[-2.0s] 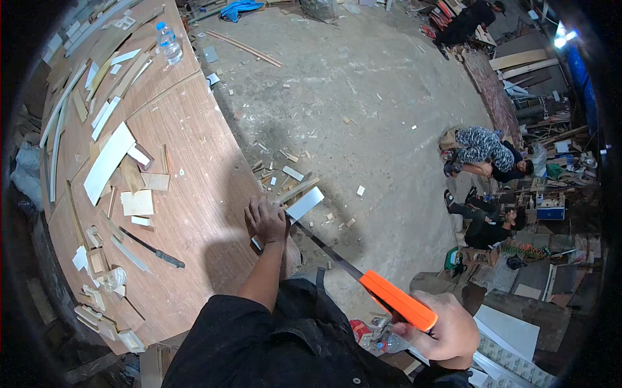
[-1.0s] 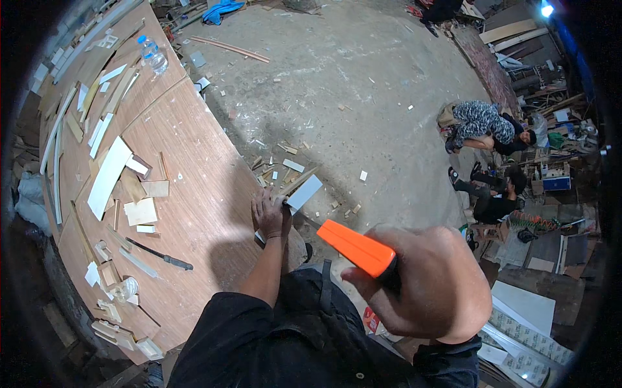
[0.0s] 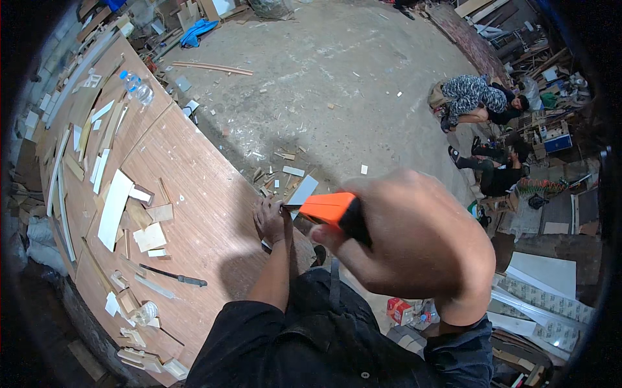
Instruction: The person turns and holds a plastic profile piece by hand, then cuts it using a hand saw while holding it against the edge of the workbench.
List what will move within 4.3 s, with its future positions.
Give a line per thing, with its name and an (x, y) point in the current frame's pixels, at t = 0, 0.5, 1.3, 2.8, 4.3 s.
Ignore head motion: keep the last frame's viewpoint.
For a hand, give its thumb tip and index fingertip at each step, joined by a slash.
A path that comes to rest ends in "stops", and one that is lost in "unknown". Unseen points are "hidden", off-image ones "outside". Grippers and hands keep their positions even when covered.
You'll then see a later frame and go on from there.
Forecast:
hand saw with orange handle: (315, 209) (271, 192) (313, 178) (387, 306) (359, 256)
white plastic profile piece: (297, 196) (266, 244) (292, 215) (295, 204) (297, 205)
right hand: (332, 235)/(357, 217) (279, 230)/(312, 216) (325, 183)/(344, 156) (399, 336)/(405, 329) (372, 282)/(377, 281)

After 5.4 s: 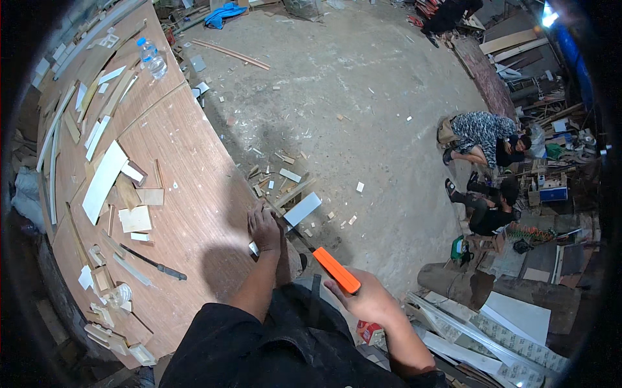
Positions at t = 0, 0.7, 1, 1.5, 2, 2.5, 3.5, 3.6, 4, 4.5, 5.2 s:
hand saw with orange handle: (321, 256) (312, 246) (308, 243) (308, 242) (299, 237) (300, 237) (299, 242) (307, 251) (322, 261) (315, 255) (311, 257)
left hand: (269, 214)/(271, 212) (268, 212)/(267, 210) (267, 211)/(266, 210) (268, 212)/(266, 209) (262, 210)/(261, 206) (260, 210)/(259, 207) stops
right hand: (327, 281)/(333, 277) (317, 280)/(327, 274) (314, 277)/(320, 270) (313, 268)/(317, 261) (305, 260)/(311, 258) (308, 261)/(313, 260) (307, 269)/(313, 266) (316, 278)/(322, 275) (331, 288)/(339, 288) (324, 288)/(330, 284) (321, 287)/(325, 282)

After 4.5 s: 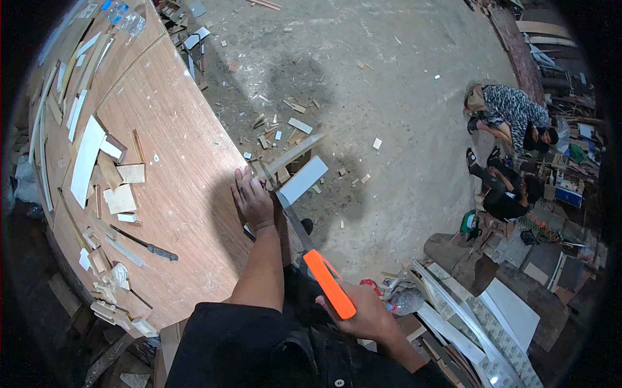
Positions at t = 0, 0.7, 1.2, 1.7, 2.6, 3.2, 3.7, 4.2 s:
hand saw with orange handle: (313, 258) (309, 257) (298, 232) (292, 227) (290, 229) (288, 232) (287, 238) (288, 230)
left hand: (257, 181)/(258, 183) (254, 182)/(255, 183) (256, 181)/(255, 180) (255, 180)/(250, 174) (250, 177)/(246, 173) (249, 181)/(247, 179) (249, 181)/(247, 178) (250, 185)/(247, 184)
right hand: (320, 302)/(328, 294) (317, 297)/(323, 288) (309, 270)/(314, 264) (302, 263)/(306, 254) (293, 259)/(297, 248) (295, 268)/(300, 258) (295, 274)/(302, 268) (298, 273)/(302, 264)

